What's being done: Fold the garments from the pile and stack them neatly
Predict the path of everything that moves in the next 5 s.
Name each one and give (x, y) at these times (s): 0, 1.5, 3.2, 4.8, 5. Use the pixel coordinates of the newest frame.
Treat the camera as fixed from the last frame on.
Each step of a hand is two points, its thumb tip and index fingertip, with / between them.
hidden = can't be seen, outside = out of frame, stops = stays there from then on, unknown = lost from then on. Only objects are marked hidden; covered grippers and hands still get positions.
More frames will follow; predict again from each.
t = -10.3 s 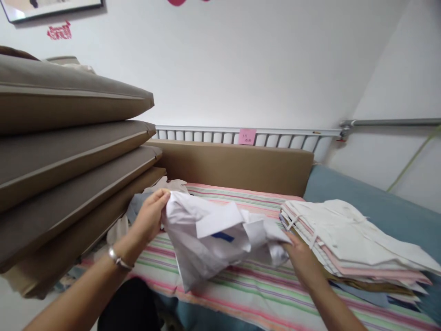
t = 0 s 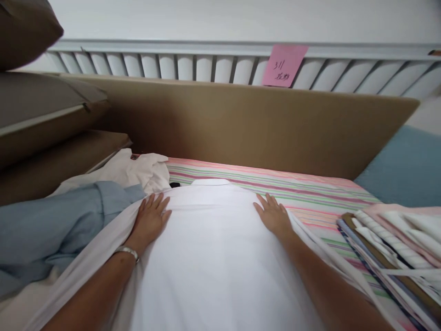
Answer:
left hand: (169, 210)/(170, 198) outside outside outside outside
right hand: (257, 203)/(260, 194) outside outside outside/(319, 327) outside

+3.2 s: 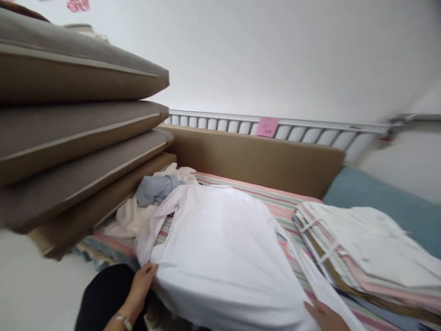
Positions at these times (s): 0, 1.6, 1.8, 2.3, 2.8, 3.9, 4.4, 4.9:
white long-sleeved shirt: (220, 250) (225, 237) (225, 237) (225, 237) (221, 241) (224, 252) (225, 256) (210, 244)
left hand: (161, 262)/(159, 269) (186, 249)/(186, 234) (186, 252)/(186, 236) (186, 252)/(186, 236) (186, 251)/(186, 236) (204, 239)/(203, 230) (214, 197)/(216, 197) (195, 176)/(196, 176)
right hand: (304, 299)/(306, 311) (261, 250)/(264, 241) (251, 268)/(251, 253) (343, 328)/(342, 316) (359, 288)/(364, 303) outside outside (251, 308)/(244, 299)

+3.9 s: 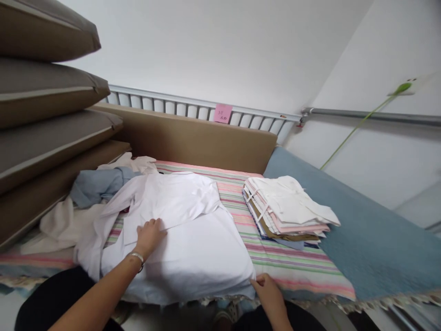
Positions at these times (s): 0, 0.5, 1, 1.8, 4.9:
white long-sleeved shirt: (183, 235) (182, 239) (169, 231) (167, 233) (172, 198)
left hand: (163, 228)/(161, 220) (169, 185)/(172, 185) (145, 165)/(147, 165) (128, 213)/(132, 212) (209, 183)/(208, 179)
right hand: (253, 278)/(257, 284) (255, 273)/(254, 275) (203, 275)/(199, 270) (225, 298)/(224, 303) unknown

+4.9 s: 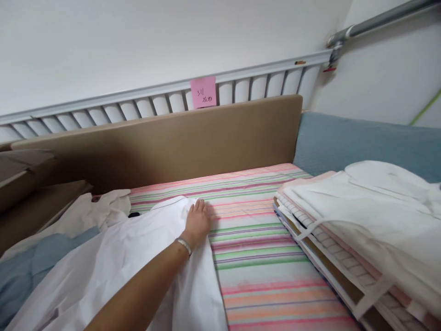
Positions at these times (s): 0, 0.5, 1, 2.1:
white long-sleeved shirt: (141, 280) outside outside outside
left hand: (211, 214)/(208, 204) outside/(178, 301) unknown

